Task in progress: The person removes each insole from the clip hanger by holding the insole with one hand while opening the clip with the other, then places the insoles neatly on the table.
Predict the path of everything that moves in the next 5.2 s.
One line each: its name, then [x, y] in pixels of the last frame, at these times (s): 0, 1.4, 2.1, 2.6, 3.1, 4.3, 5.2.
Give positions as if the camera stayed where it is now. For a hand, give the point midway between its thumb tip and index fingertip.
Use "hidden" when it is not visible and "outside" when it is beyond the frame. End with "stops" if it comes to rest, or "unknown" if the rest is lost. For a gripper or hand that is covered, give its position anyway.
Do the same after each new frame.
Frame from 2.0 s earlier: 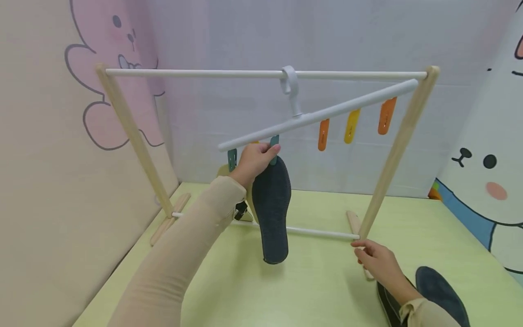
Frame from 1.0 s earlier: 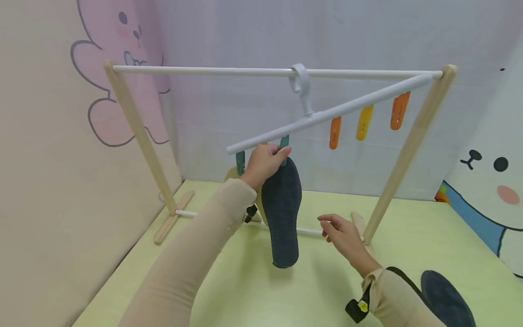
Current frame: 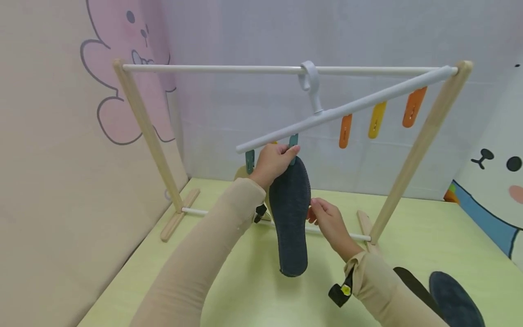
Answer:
dark navy insole: [291, 214] [281, 214] [293, 215] [294, 215] [296, 218] [301, 220] [310, 223]
left hand: [291, 155] [297, 144] stops
right hand: [307, 206] [289, 200] [296, 199] [298, 199] [299, 201] [304, 206] [312, 208]

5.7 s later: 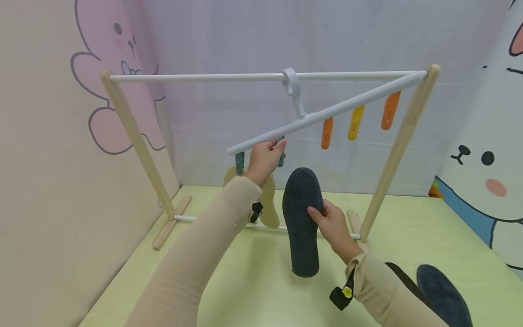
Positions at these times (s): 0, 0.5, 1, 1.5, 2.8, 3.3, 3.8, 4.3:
dark navy insole: [302, 221] [311, 224] [319, 227] [325, 235] [344, 254] [349, 259] [356, 265] [362, 268]
right hand: [307, 207] [317, 210] [324, 214] [329, 221] [345, 234] [350, 237] [356, 243] [364, 246]

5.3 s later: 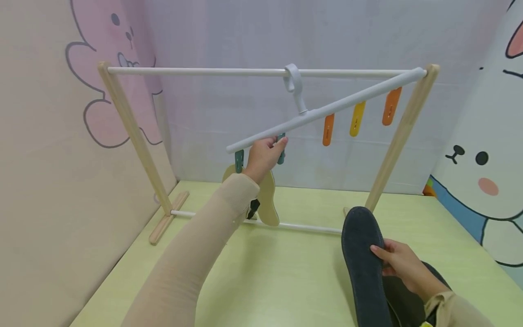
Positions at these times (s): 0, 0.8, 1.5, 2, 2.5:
dark navy insole: [364, 269] [375, 274] [382, 275] [385, 280] hidden
right hand: [368, 248] [377, 252] [388, 257] [391, 261] unknown

